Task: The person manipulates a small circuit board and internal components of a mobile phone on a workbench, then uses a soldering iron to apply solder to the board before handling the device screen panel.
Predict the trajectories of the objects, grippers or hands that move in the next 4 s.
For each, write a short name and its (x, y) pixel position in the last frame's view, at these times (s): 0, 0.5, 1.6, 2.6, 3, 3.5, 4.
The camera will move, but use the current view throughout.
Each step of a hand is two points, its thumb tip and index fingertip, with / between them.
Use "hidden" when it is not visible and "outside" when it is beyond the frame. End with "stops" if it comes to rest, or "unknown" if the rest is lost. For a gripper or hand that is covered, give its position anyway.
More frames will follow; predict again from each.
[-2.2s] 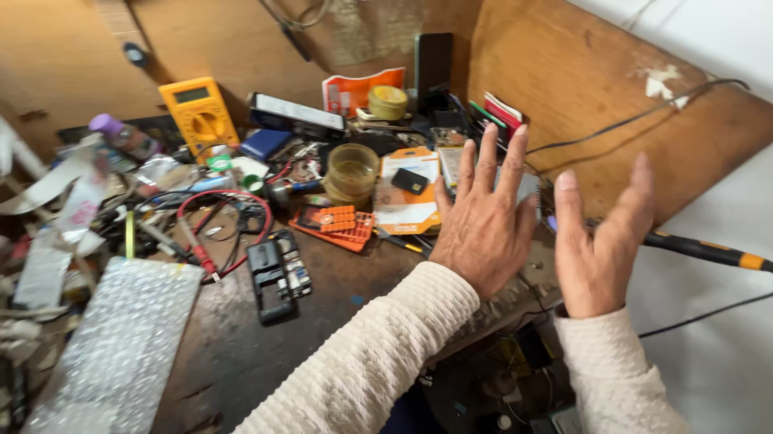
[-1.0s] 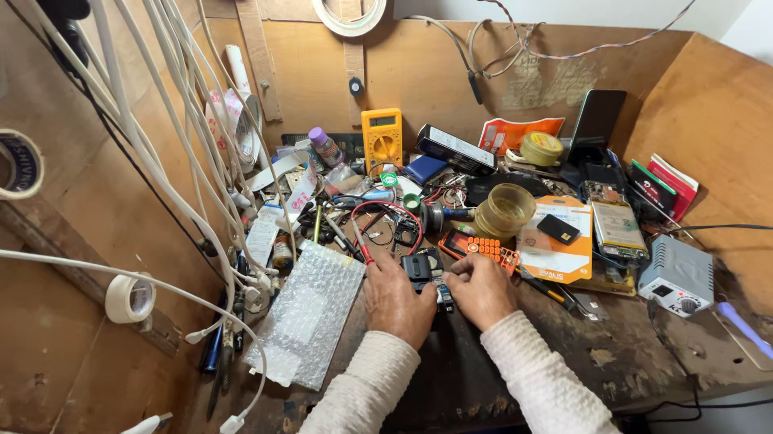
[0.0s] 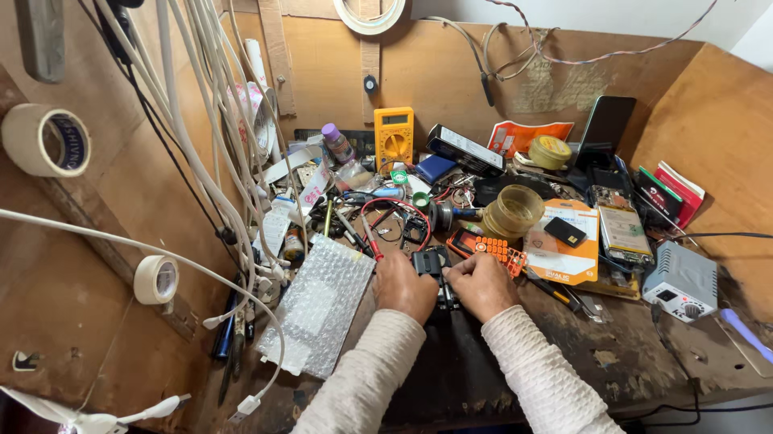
phone circuit board with screen: (451, 287) (458, 289) (462, 288) (482, 273) (472, 291) (464, 292) (431, 292)
black phone housing: (431, 275) (439, 285) (450, 274) (413, 293) (396, 301) (396, 301) (413, 302)
left hand: (426, 276)/(406, 265) (423, 270)/(412, 266) (454, 276)/(432, 270) (445, 281)/(444, 286) (447, 311)/(449, 280) (427, 317)/(433, 279) (403, 316)/(381, 270)
right hand: (447, 273)/(458, 278) (452, 270)/(462, 272) (462, 272)/(463, 274) (511, 276)/(506, 275) (514, 293)/(509, 289) (482, 292)/(481, 276) (441, 306)/(429, 271)

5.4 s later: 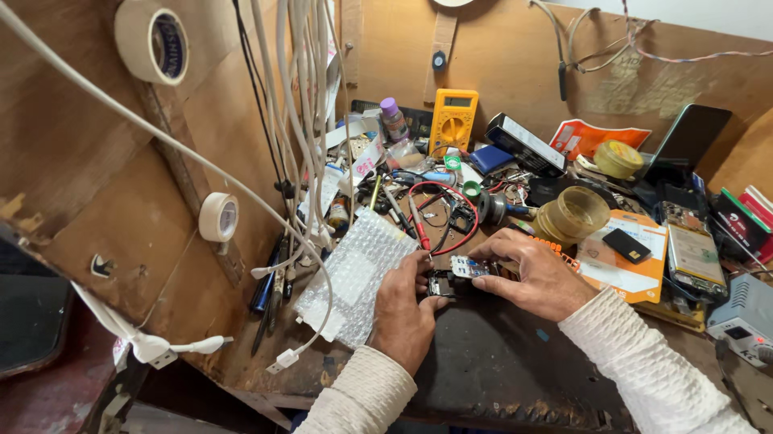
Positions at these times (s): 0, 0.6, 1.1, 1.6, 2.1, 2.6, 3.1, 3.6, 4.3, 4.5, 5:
phone circuit board with screen: (475, 268) (460, 272) (451, 278) (450, 281) (449, 281) (445, 283) (447, 288) (450, 288) (451, 288) (474, 295) (499, 300)
black phone housing: (449, 285) (437, 284) (437, 288) (433, 288) (434, 290) (435, 292) (456, 290) (446, 297) (451, 295) (475, 307) (502, 313)
left hand: (443, 303)/(426, 256) (444, 301)/(426, 253) (441, 301)/(419, 245) (441, 299)/(410, 243) (439, 301)/(410, 243) (437, 300)/(414, 245) (437, 303)/(445, 282) (435, 303)/(450, 286) (435, 309)/(445, 295) (452, 315)/(448, 292) (476, 315)/(461, 293)
right hand: (478, 285)/(475, 260) (468, 289)/(463, 261) (460, 294)/(454, 267) (458, 297)/(450, 271) (457, 299)/(451, 271) (453, 303)/(450, 271) (459, 305)/(450, 279) (463, 309)/(455, 287) (458, 311)/(446, 288) (491, 286)/(487, 265) (532, 323)/(533, 309)

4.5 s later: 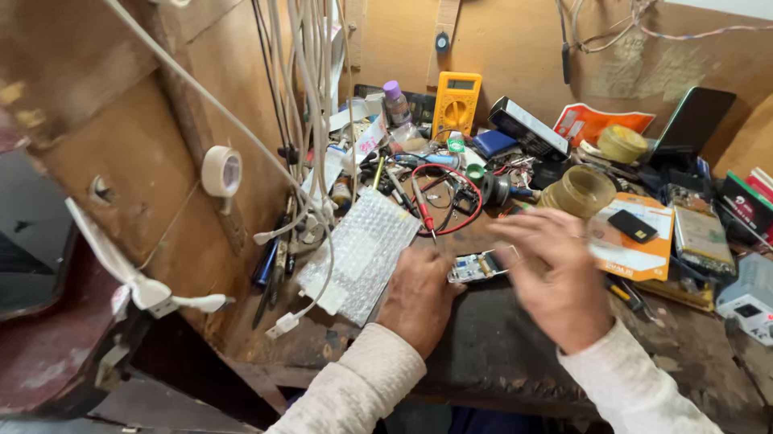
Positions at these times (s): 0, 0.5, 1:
phone circuit board with screen: (479, 265) (505, 272) (488, 235)
black phone housing: (481, 277) (508, 285) hidden
left hand: (456, 287)/(452, 262) (482, 287)/(465, 265) (483, 256)/(480, 251)
right hand: (500, 251)/(495, 229) (542, 292)/(543, 279) (508, 256)/(498, 261)

